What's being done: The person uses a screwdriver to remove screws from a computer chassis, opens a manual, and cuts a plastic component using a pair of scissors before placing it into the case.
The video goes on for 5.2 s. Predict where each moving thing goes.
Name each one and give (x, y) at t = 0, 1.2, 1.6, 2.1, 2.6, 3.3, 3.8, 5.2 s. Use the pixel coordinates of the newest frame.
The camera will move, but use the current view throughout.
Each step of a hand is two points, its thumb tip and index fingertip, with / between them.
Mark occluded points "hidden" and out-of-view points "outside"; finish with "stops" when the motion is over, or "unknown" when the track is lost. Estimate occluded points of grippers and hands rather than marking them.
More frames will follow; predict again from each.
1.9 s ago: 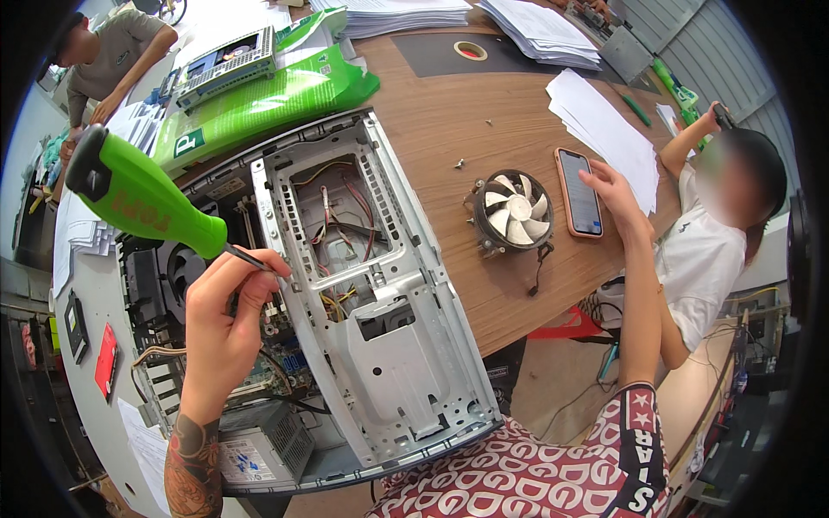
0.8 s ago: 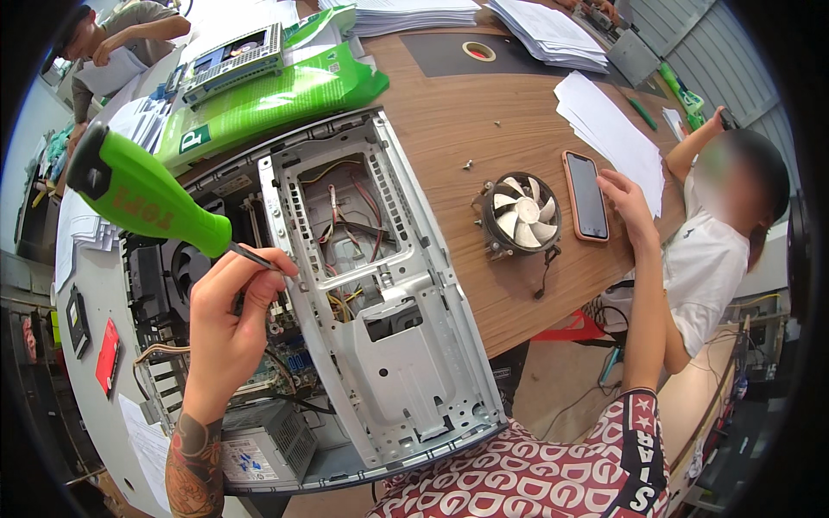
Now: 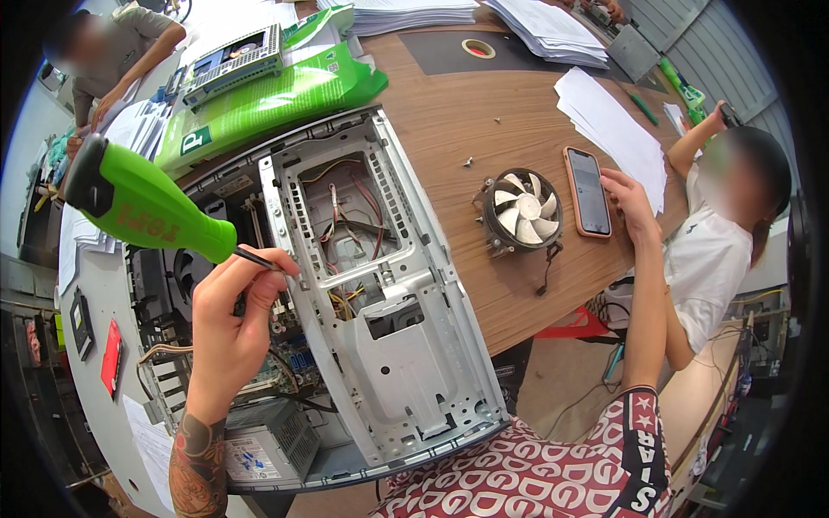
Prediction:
right hand: (603, 178)/(599, 172) (604, 195)/(599, 172) (606, 197)/(599, 174) (606, 197)/(598, 174) (605, 196)/(598, 175) (601, 219)/(600, 180) stops

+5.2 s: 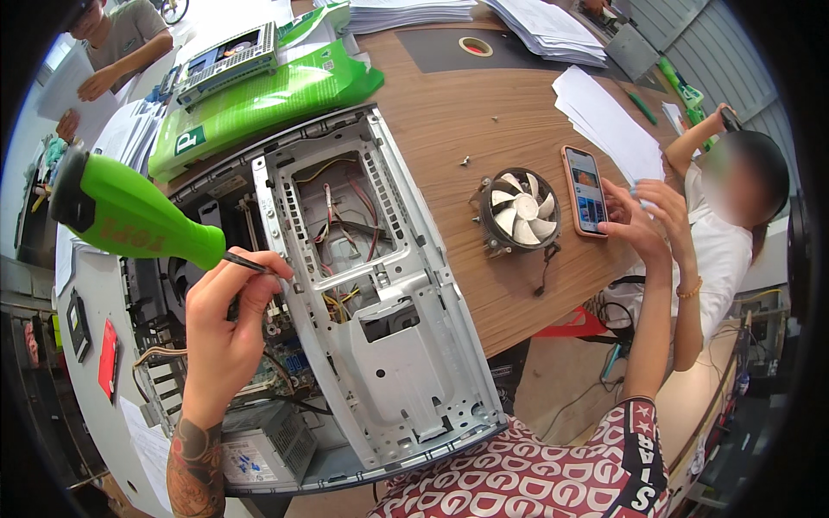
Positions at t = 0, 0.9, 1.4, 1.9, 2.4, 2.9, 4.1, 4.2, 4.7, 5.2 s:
green and black screwdriver: (155, 221) (165, 222) (167, 208) (177, 208) (180, 216) (147, 288) (183, 252) (179, 255) (164, 269) (172, 262)
left hand: (270, 274)/(279, 272) (271, 274)/(282, 270) (278, 275)/(286, 270) (266, 290)/(272, 265) (259, 303)/(270, 288) (270, 320)/(271, 294) (252, 307)/(257, 279) (248, 307)/(253, 280) (237, 313)/(241, 281) (249, 298)/(255, 263)
right hand: (602, 221)/(603, 185) (574, 249)/(560, 245) (576, 369)/(577, 364) (127, 300)/(133, 113) (103, 260)/(135, 187) (109, 336)/(137, 258) (114, 328)/(136, 222) (117, 332)/(136, 227) (111, 339)/(137, 243) (111, 329)/(137, 239)

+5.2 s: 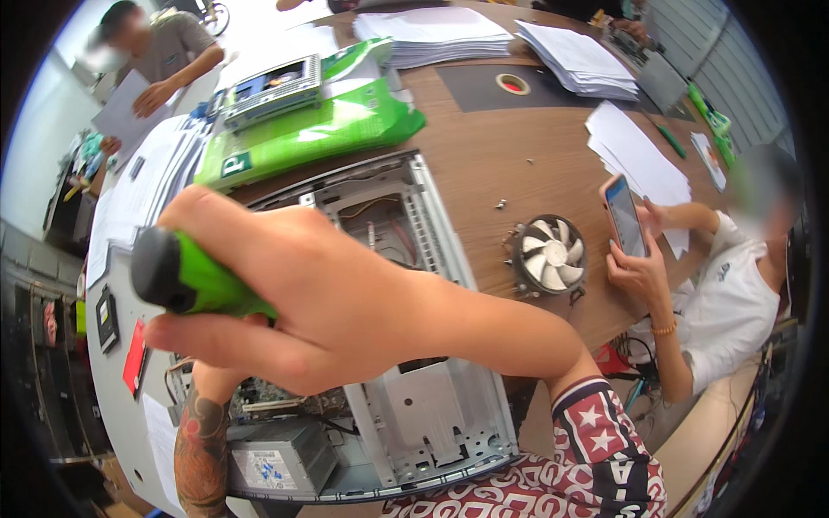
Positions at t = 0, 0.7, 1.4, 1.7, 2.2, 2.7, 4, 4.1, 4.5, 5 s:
green and black screwdriver: (223, 287) (287, 246) (234, 276) (228, 249) (199, 274) (202, 276) (266, 244) (259, 246) (265, 244) (276, 229)
left hand: (289, 322)/(297, 291) (295, 311)/(305, 278) (302, 324)/(306, 300) (301, 340)/(308, 310) (293, 329)/(295, 308) (294, 329)/(299, 303) (309, 303)/(320, 278) (303, 301)/(315, 277) (284, 295)/(284, 268) (260, 272)/(258, 250)
right hand: (176, 354)/(201, 275) (180, 307)/(202, 223) (200, 321)/(207, 289) (180, 293)/(212, 234) (172, 320)/(204, 239) (174, 337)/(199, 253) (216, 242)/(238, 213) (219, 221)/(242, 200) (209, 254)/(228, 213) (216, 226)/(234, 196)

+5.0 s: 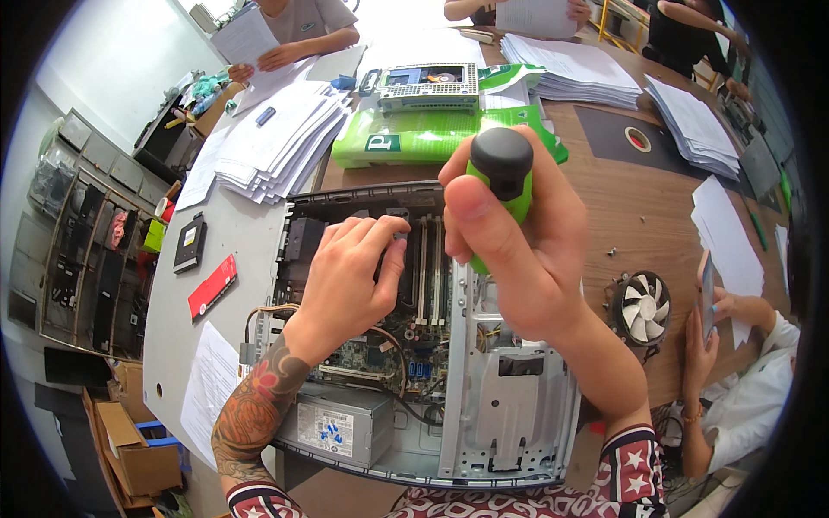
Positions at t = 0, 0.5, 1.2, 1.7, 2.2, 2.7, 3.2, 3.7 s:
green and black screwdriver: (499, 214) (511, 215) (508, 215) (519, 217) (511, 219) (519, 223) (570, 176) (598, 88)
left hand: (397, 247)/(400, 227) (382, 249)/(395, 241) (374, 246)/(379, 218) (399, 255)/(401, 240) (389, 252)/(382, 244) (387, 249)/(383, 232) (376, 215)/(374, 201) (266, 492)/(263, 483)
right hand: (459, 193)/(451, 173) (457, 198)/(455, 177) (455, 205)/(452, 179) (467, 195)/(459, 174) (465, 203)/(458, 179) (461, 208)/(474, 187) (597, 102)/(551, 99) (611, 49)/(593, 55)

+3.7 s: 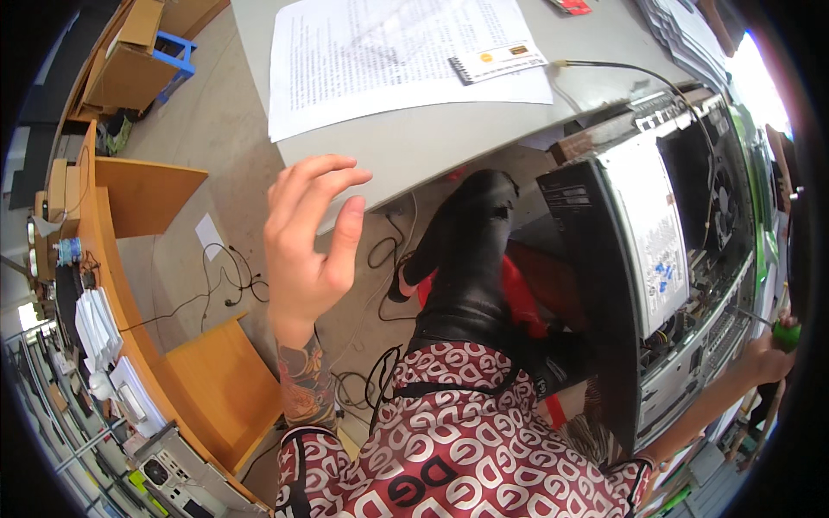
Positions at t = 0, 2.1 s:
left hand: (346, 195)/(354, 177) (355, 155)/(364, 158)

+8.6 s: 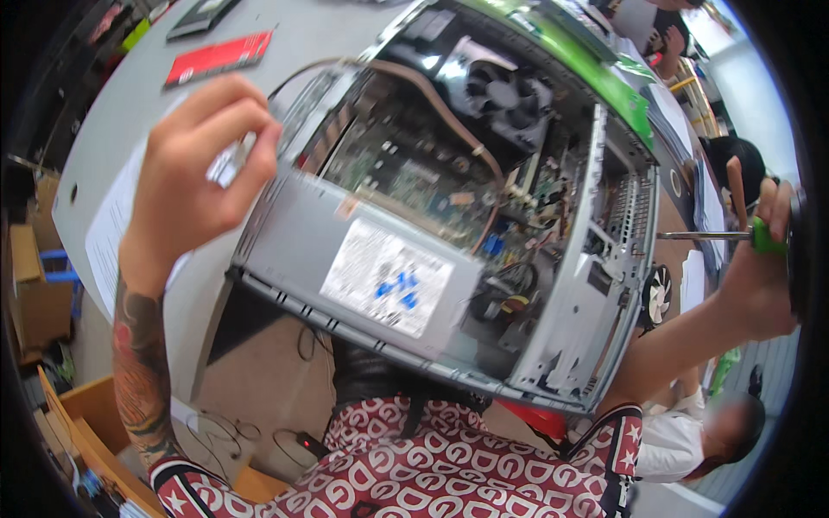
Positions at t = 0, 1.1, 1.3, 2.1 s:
green and black screwdriver: hidden (729, 155) (707, 134) (671, 121)
left hand: (252, 135)/(251, 137) (545, 173)/(559, 147) (533, 167)/(547, 137) (579, 186)/(574, 178)

